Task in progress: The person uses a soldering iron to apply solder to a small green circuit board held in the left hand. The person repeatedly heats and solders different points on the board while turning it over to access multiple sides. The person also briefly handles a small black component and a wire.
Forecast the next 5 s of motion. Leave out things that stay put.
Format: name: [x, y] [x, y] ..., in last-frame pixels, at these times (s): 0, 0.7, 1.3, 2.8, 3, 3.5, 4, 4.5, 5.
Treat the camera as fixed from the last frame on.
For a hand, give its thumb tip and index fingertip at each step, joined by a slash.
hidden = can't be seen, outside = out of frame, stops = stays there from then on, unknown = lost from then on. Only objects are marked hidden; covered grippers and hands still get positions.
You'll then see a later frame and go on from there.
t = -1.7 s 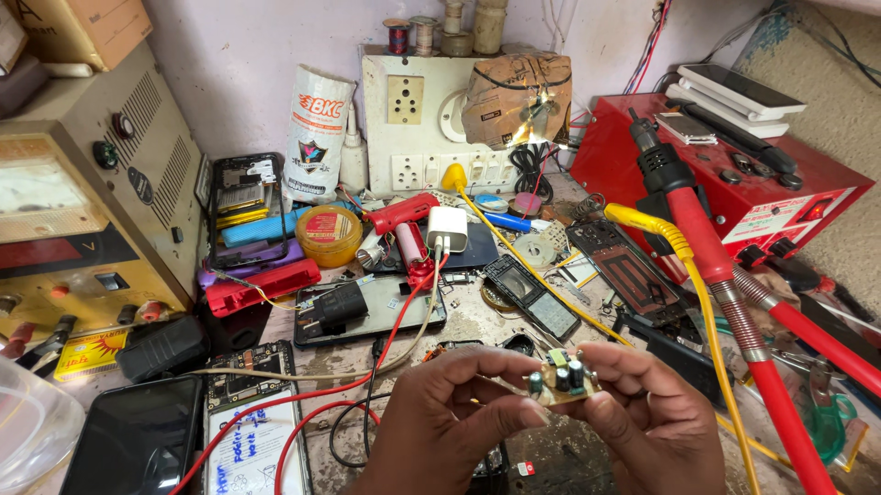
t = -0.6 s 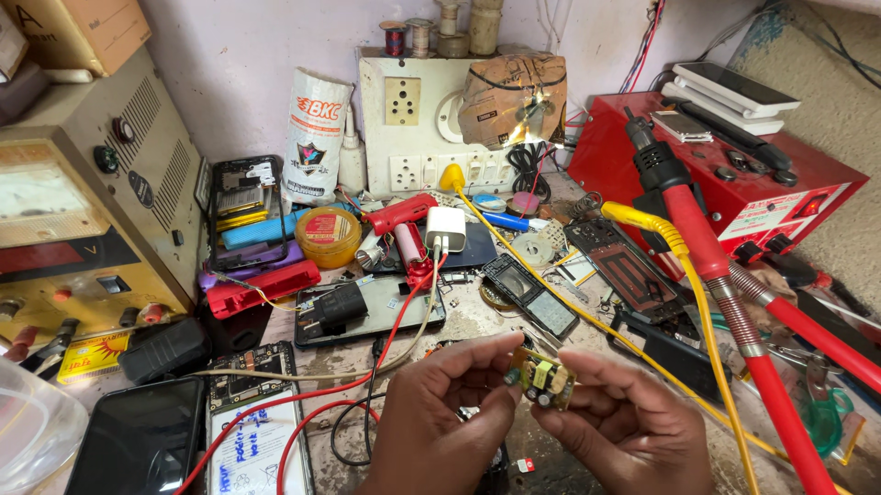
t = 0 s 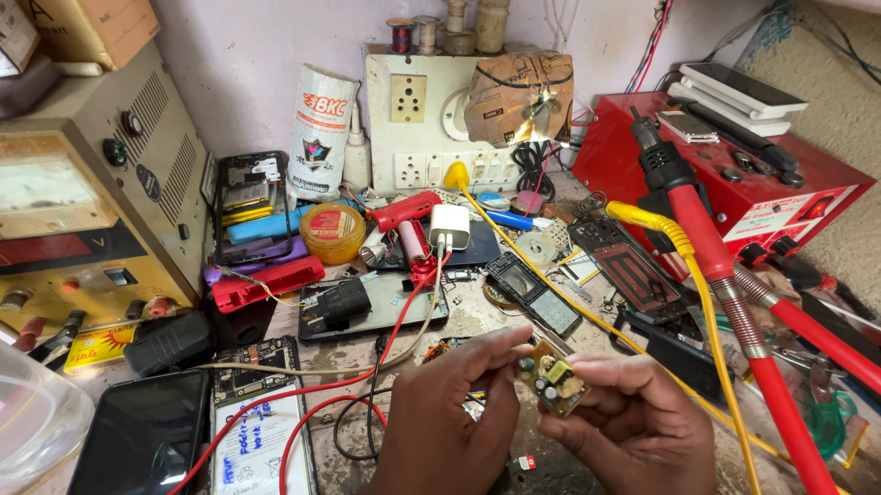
small green circuit board: [553, 378] [567, 373] [548, 380] [533, 398] [480, 348] [459, 342] stops
yellow soldering iron: [619, 210] [619, 210] [619, 210] [619, 210] [619, 210] [638, 188] [574, 282] [572, 291] [654, 365]
left hand: [511, 371]/[525, 325] [535, 387]/[541, 347] [514, 382]/[527, 351] [517, 374]/[531, 367] [466, 326]/[470, 328] [446, 323]/[452, 329] [435, 317]/[442, 321] [441, 316]/[451, 317] [437, 319]/[450, 323]
right hand: [558, 426]/[583, 376] [571, 416]/[593, 365] [552, 425]/[580, 386] [557, 445]/[554, 436] [571, 373]/[583, 339] [638, 184]/[650, 186] [597, 266]/[594, 264] [567, 291]/[591, 277] [692, 351]/[687, 355]

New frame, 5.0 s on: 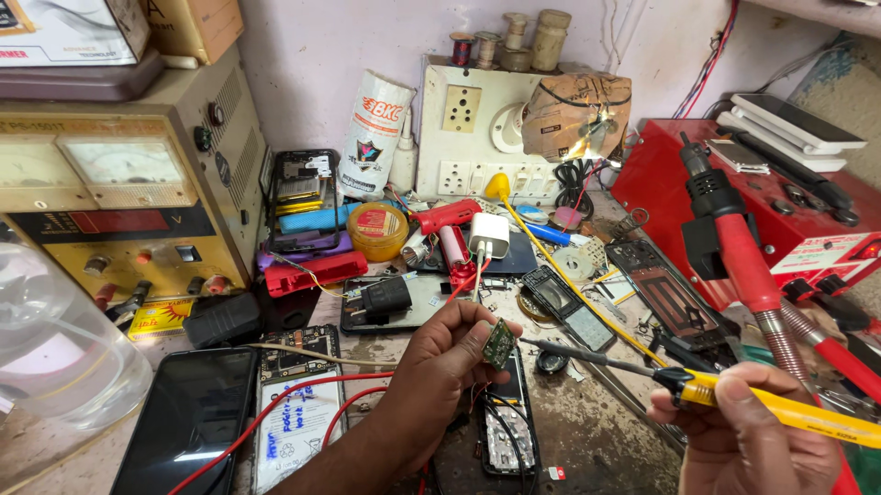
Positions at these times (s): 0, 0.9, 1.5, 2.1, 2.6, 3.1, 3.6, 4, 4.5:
small green circuit board: [498, 344] [493, 341] [508, 356] [512, 360] [525, 342] [523, 349] [521, 365] [515, 362] [505, 350]
yellow soldering iron: [705, 389] [726, 401] [725, 410] [709, 407] [722, 400] [717, 395] [715, 398] [705, 399] [692, 410]
left hand: [485, 323]/[497, 328] [481, 320]/[493, 324] [495, 335]/[505, 339] [494, 333]/[507, 339] [513, 349]/[521, 332] [506, 341]/[521, 330] [503, 339]/[521, 338] [501, 334]/[518, 332] [494, 330]/[512, 333]
right hand: [740, 381]/[734, 385] [777, 386]/[746, 395] [778, 396]/[750, 409] [750, 399]/[727, 393] [769, 395]/[735, 390] [760, 391]/[728, 382] [762, 391]/[724, 383] [747, 392]/[722, 383] [722, 414]/[723, 405]

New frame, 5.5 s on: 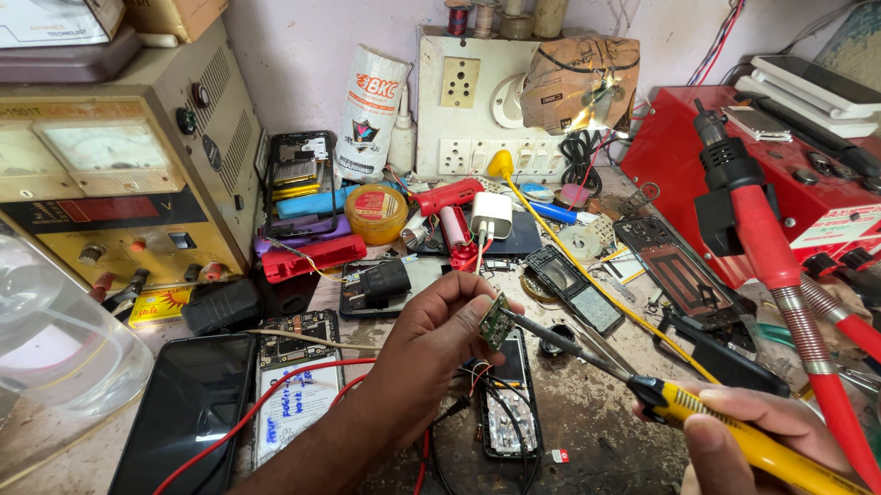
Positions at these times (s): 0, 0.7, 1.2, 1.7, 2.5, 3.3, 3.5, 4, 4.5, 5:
yellow soldering iron: [683, 404] [670, 423] [696, 409] [692, 406] [688, 412] [614, 314] [715, 357] [700, 412] [710, 417] [725, 423]
right hand: [706, 416]/[710, 410] [680, 440]/[692, 419] [714, 427]/[716, 406] [716, 420]/[718, 413] [714, 421]/[718, 412] [616, 327]/[622, 302] [734, 369]/[734, 338] [735, 427]/[719, 409] [753, 431]/[729, 404] [749, 417]/[724, 399]

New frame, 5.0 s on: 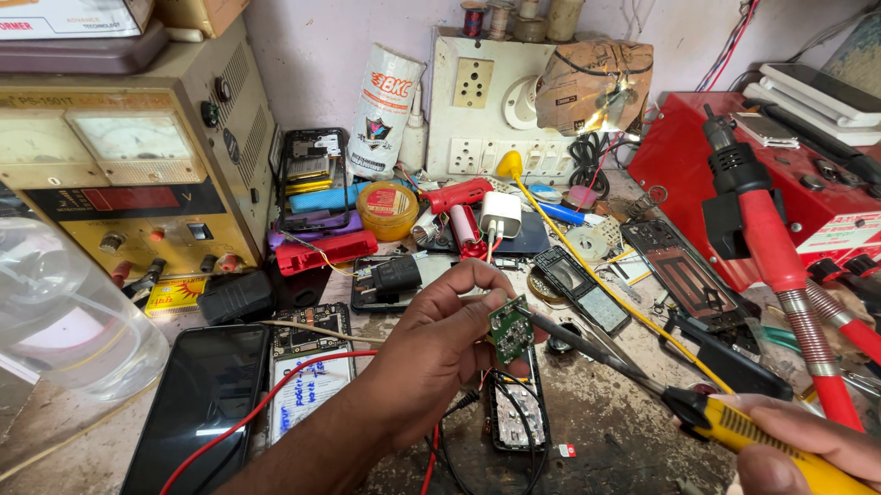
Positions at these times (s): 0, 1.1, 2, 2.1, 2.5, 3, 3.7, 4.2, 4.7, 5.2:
yellow soldering iron: [730, 425] [736, 447] [735, 448] [738, 449] [740, 453] [737, 451] stops
right hand: [754, 420]/[729, 402] [766, 437]/[745, 409] [760, 446]/[744, 417] [760, 447]/[743, 418] [757, 449]/[740, 417] [753, 450]/[738, 419] [750, 452]/[738, 421] stops

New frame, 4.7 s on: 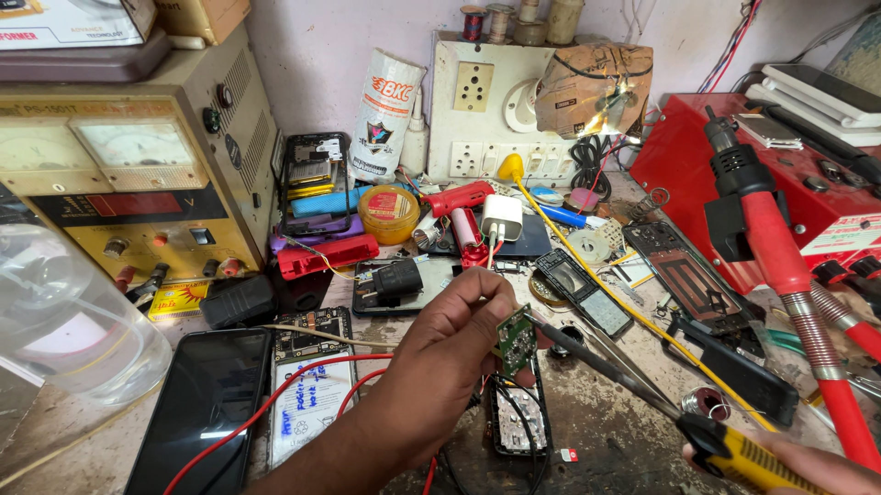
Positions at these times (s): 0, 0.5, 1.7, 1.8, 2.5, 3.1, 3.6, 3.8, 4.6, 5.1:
small green circuit board: [515, 342] [514, 340] [512, 341] [498, 341] [479, 327] [575, 371] [636, 409] [640, 420] stops
yellow soldering iron: [745, 456] [738, 454] [736, 457] [738, 460] [707, 404] [703, 351] [765, 363] [805, 361] [802, 296] [749, 201]
left hand: [507, 300]/[524, 307] [505, 299]/[521, 308] [502, 301]/[515, 307] [494, 287]/[513, 307] [461, 278]/[480, 296] [561, 310]/[582, 331] [609, 324]/[611, 333] [631, 346]/[635, 347] [576, 308]/[576, 305] [568, 294]/[579, 287]
right hand: [751, 457]/[741, 425] [750, 457]/[741, 426] [744, 454]/[738, 424] [744, 453]/[738, 423] [712, 443]/[723, 412] [559, 427]/[654, 344] [637, 423]/[720, 359] [688, 395]/[760, 362] [786, 290]/[788, 259] [715, 200]/[729, 190]

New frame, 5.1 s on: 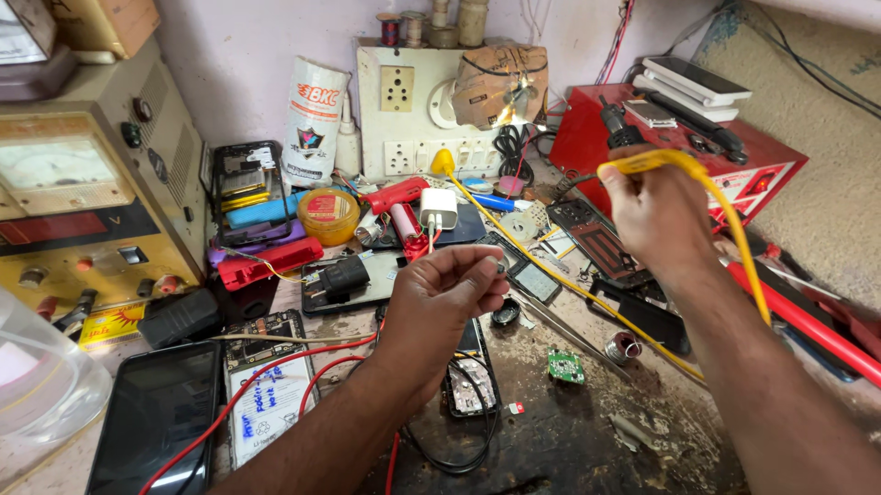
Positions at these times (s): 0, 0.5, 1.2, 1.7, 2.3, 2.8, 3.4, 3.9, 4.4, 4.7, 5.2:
yellow soldering iron: [619, 168] [593, 189] [678, 299] [634, 374] [612, 379] [598, 383] [599, 390] [595, 390] [603, 391] [596, 391] [589, 387]
small dark capacitor: [501, 267] [521, 270] [504, 270] [494, 270] [495, 275] [497, 277] [490, 272] [496, 276] stops
left hand: [491, 264]/[501, 257] [506, 272]/[518, 259] [502, 272]/[507, 255] [486, 280]/[491, 264] [493, 284]/[494, 269] [493, 287]/[494, 274] [482, 280]/[488, 265] [489, 286]/[493, 273] stops
right hand: [606, 174]/[617, 165] [554, 299]/[568, 269] [709, 327]/[718, 331] [660, 408]/[677, 389] [635, 411]/[659, 394] [614, 415]/[643, 396] [612, 428]/[645, 404] [610, 430]/[640, 406] [612, 430]/[646, 405] [610, 433]/[640, 406] [599, 428]/[633, 410]

